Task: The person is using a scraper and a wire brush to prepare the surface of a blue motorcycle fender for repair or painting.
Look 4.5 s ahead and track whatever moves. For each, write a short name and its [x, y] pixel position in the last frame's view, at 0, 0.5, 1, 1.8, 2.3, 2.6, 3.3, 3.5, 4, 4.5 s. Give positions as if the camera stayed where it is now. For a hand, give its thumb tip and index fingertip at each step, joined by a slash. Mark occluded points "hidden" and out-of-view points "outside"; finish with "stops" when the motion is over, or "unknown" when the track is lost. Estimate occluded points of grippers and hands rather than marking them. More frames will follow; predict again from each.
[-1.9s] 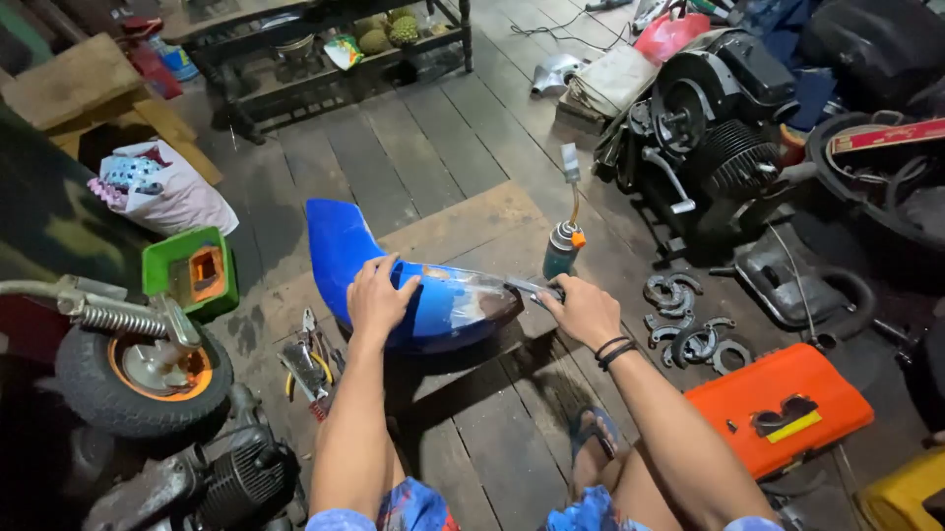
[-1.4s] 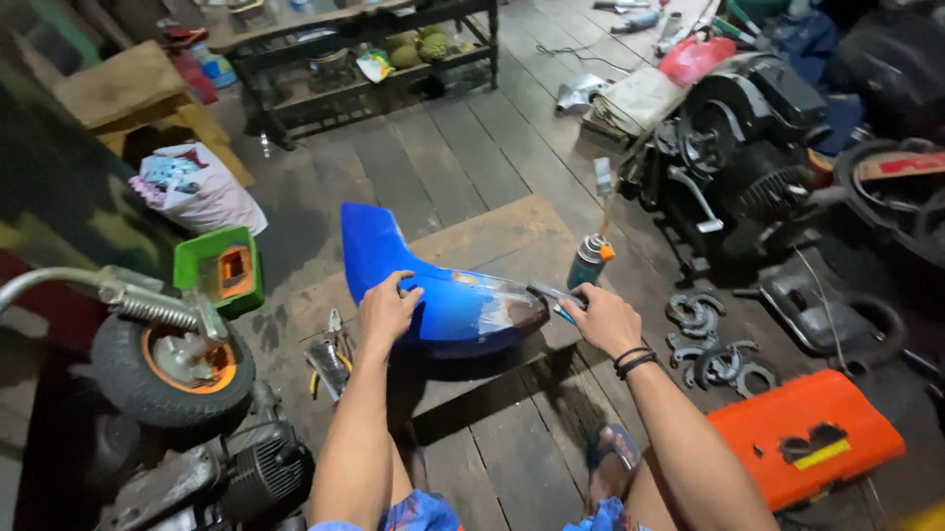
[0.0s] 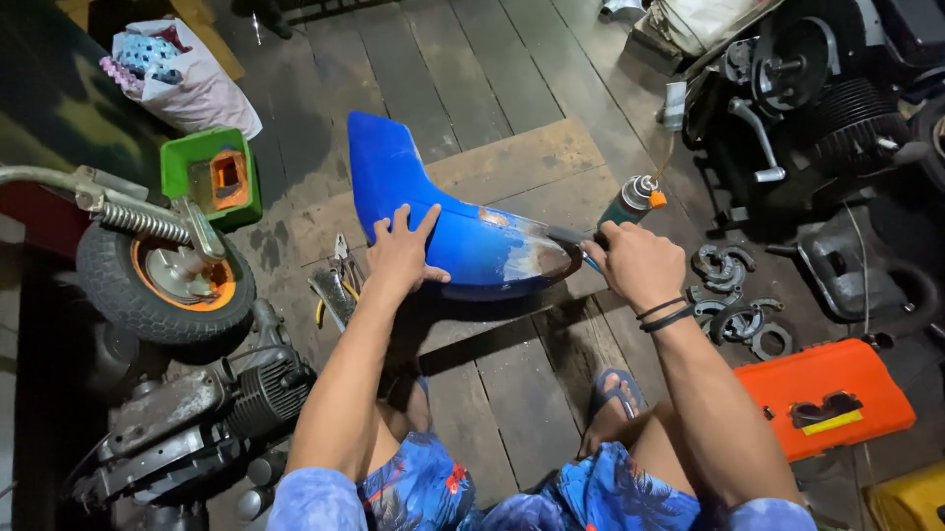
flat metal scraper blade: [570, 237] [558, 231] [554, 216] [577, 226] [556, 231] [532, 221] [509, 214] [508, 215] [509, 216] [512, 209]
left hand: [445, 279]/[433, 209] [451, 277]/[437, 207] [449, 280]/[430, 215] [436, 271]/[412, 223] [439, 274]/[417, 221] stops
right hand: [591, 246]/[608, 245] [578, 241]/[594, 238] [572, 229]/[594, 228] [592, 242]/[600, 228] [581, 249]/[583, 238] [558, 238]/[563, 231] [537, 229]/[533, 218] [536, 225]/[534, 220] [538, 222]/[536, 217] [535, 220]/[538, 204]

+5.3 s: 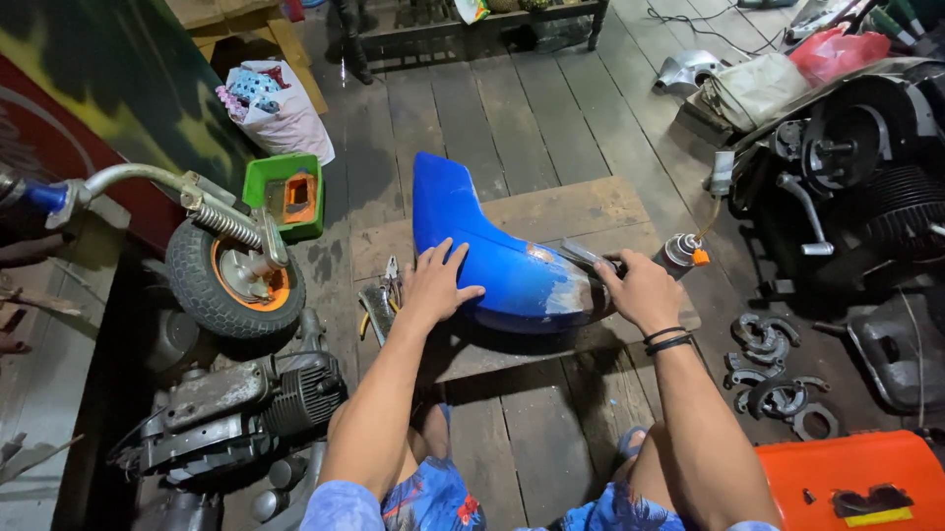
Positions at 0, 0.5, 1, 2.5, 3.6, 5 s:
flat metal scraper blade: [585, 254] [588, 254] [590, 260] [601, 223] [628, 323] [610, 302]
left hand: [482, 290]/[464, 245] [479, 289]/[461, 246] [477, 295]/[459, 250] [481, 297]/[461, 248] [560, 345]/[558, 286] [499, 298]/[496, 256]
right hand: [600, 264]/[609, 263] [603, 268]/[611, 264] [603, 269]/[613, 268] [628, 226]/[651, 237] [651, 324]/[666, 335] [635, 307]/[649, 311]

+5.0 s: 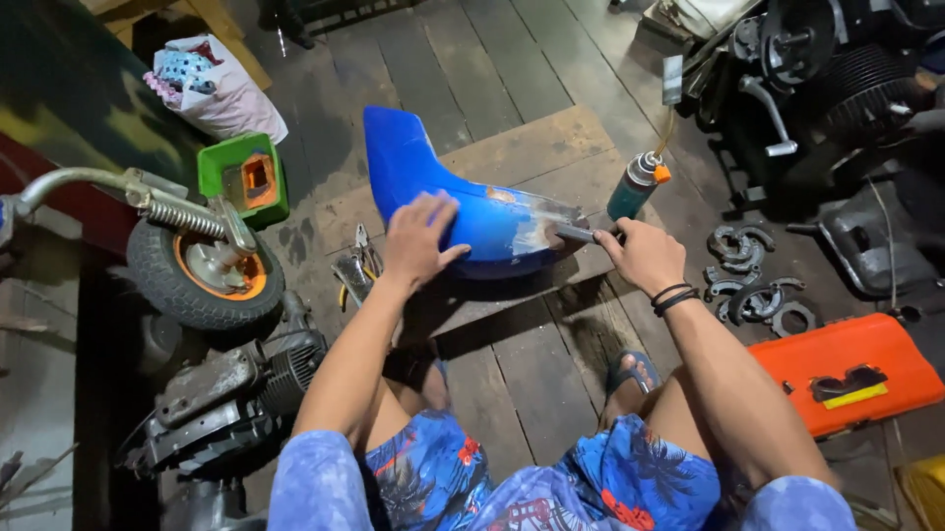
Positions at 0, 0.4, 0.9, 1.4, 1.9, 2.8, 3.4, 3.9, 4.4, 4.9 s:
flat metal scraper blade: [576, 233] [581, 222] [534, 213] [539, 193] [522, 190] [545, 191] [543, 193] [542, 191] [522, 169] [601, 202]
left hand: [467, 246]/[455, 204] [474, 244]/[433, 186] [473, 244]/[433, 184] [476, 245]/[434, 183] [475, 248]/[434, 185] [477, 244]/[435, 182] [477, 244]/[435, 183] [476, 245]/[434, 185] [474, 245]/[432, 186] [545, 282]/[527, 220]
right hand: [600, 233]/[616, 236] [603, 222]/[622, 232] [551, 210]/[572, 215] [561, 190]/[576, 193] [552, 180]/[552, 181] [575, 181]/[572, 184] [567, 186]/[573, 187] [562, 183]/[570, 185] [534, 177]/[554, 178] [608, 215]/[621, 208]

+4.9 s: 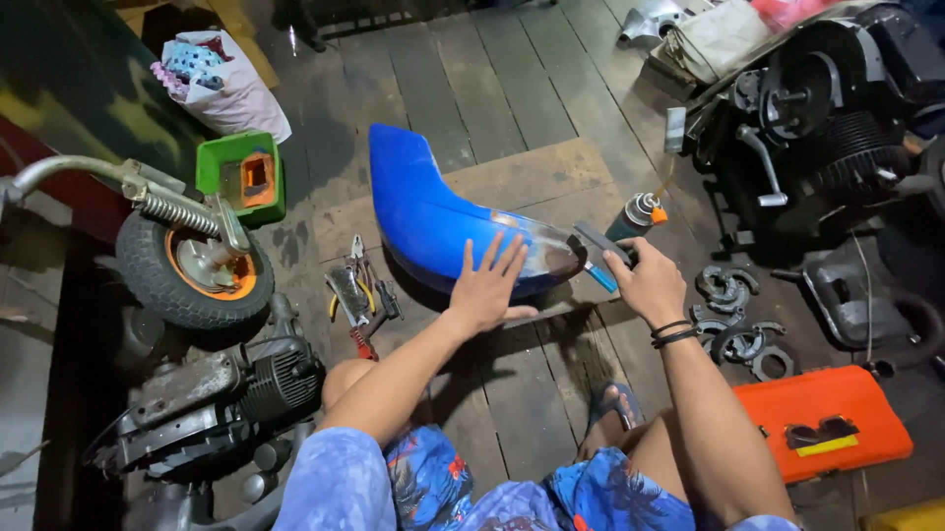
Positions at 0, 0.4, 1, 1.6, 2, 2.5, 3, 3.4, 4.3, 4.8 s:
flat metal scraper blade: [600, 240] [602, 247] [608, 251] [602, 258] [600, 255] [590, 249] [573, 242] [557, 234] [534, 227] [530, 226]
left hand: [539, 314]/[526, 250] [537, 338]/[556, 287] [456, 250]/[409, 198] [458, 254]/[410, 198] [459, 254]/[411, 198] [459, 254]/[410, 196] [460, 253]/[411, 196] [461, 253]/[412, 195] [463, 251]/[414, 196] [467, 258]/[420, 198]
right hand: [606, 254]/[618, 248] [610, 262]/[620, 253] [616, 262]/[623, 250] [619, 271]/[622, 264] [614, 266]/[621, 260] [603, 258]/[608, 253] [589, 252]/[601, 251] [575, 245]/[586, 245] [551, 241]/[564, 237] [543, 236]/[560, 236]

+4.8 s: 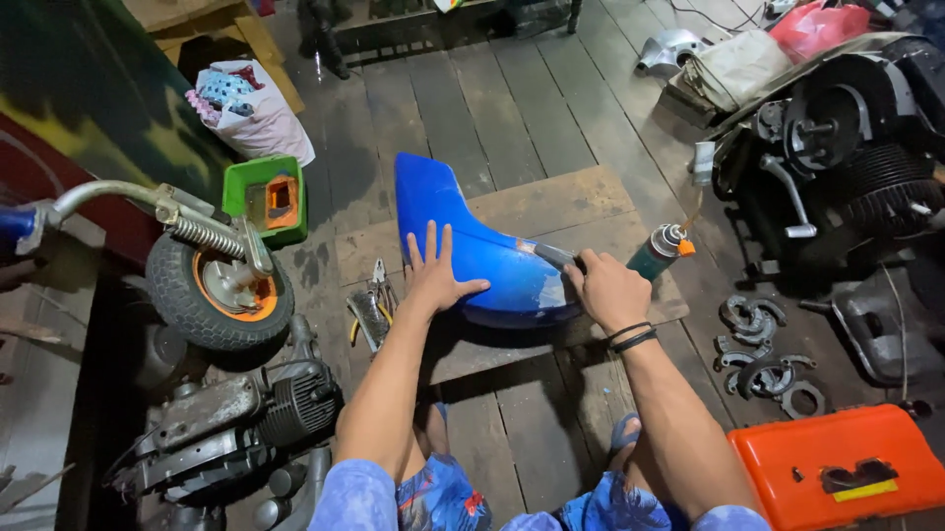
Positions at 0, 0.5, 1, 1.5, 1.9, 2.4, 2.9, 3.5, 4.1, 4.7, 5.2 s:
flat metal scraper blade: [555, 255] [545, 254] [544, 255] [545, 253] [543, 251] [576, 212] [605, 217] [594, 210] [563, 229] [556, 239] [557, 260]
left hand: [492, 286]/[445, 225] [491, 288]/[444, 226] [488, 287]/[443, 226] [490, 287]/[445, 227] [491, 288]/[447, 228] [484, 304]/[457, 256] [467, 298]/[467, 267] [456, 282]/[453, 267] [470, 271]/[467, 256] [449, 278]/[449, 262] [448, 285]/[449, 269]
right hand: [570, 266]/[586, 266] [561, 266]/[575, 264] [562, 268]/[573, 264] [565, 265]/[574, 260] [565, 261]/[572, 256] [585, 245]/[585, 206] [600, 225]/[605, 210] [595, 239]/[594, 216] [580, 244]/[576, 247] [566, 246]/[582, 254] [584, 266]/[600, 264]

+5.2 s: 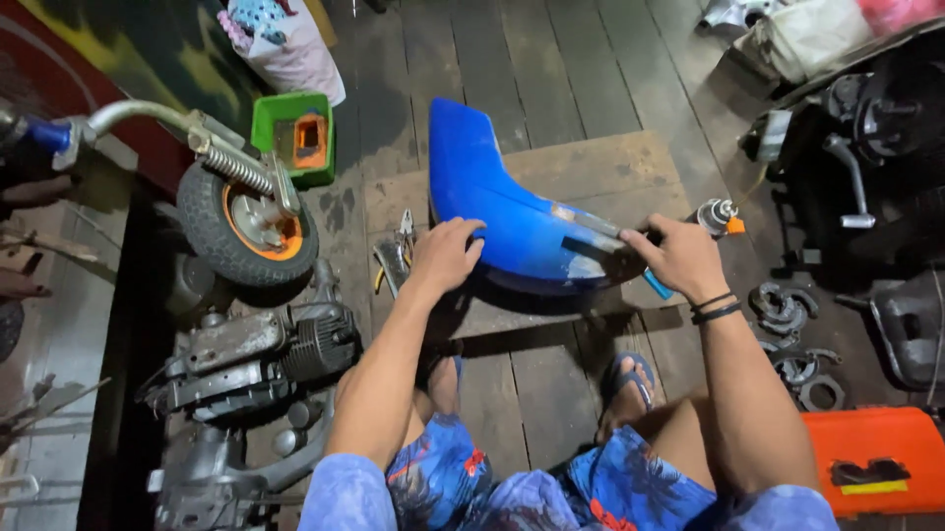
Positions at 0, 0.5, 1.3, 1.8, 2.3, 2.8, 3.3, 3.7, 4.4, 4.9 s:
flat metal scraper blade: [598, 226] [610, 234] [637, 254] [679, 271] [701, 293] [715, 272] [681, 279] [664, 302] [634, 242] [631, 244]
left hand: [481, 241]/[483, 225] [479, 244]/[484, 228] [478, 250]/[482, 230] [482, 229]/[484, 206] [492, 233]/[490, 228] [516, 200]/[516, 197] [440, 188]/[444, 185] [381, 229]/[387, 221] [395, 318]/[395, 316] [413, 302]/[394, 310]
right hand: [626, 235]/[642, 235] [637, 242]/[649, 248] [654, 256]/[678, 267] [697, 293]/[697, 280] [717, 318]/[719, 305] [720, 290]/[733, 291] [682, 292]/[693, 282] [666, 294]/[673, 302] [655, 239]/[657, 226] [651, 244]/[662, 243]

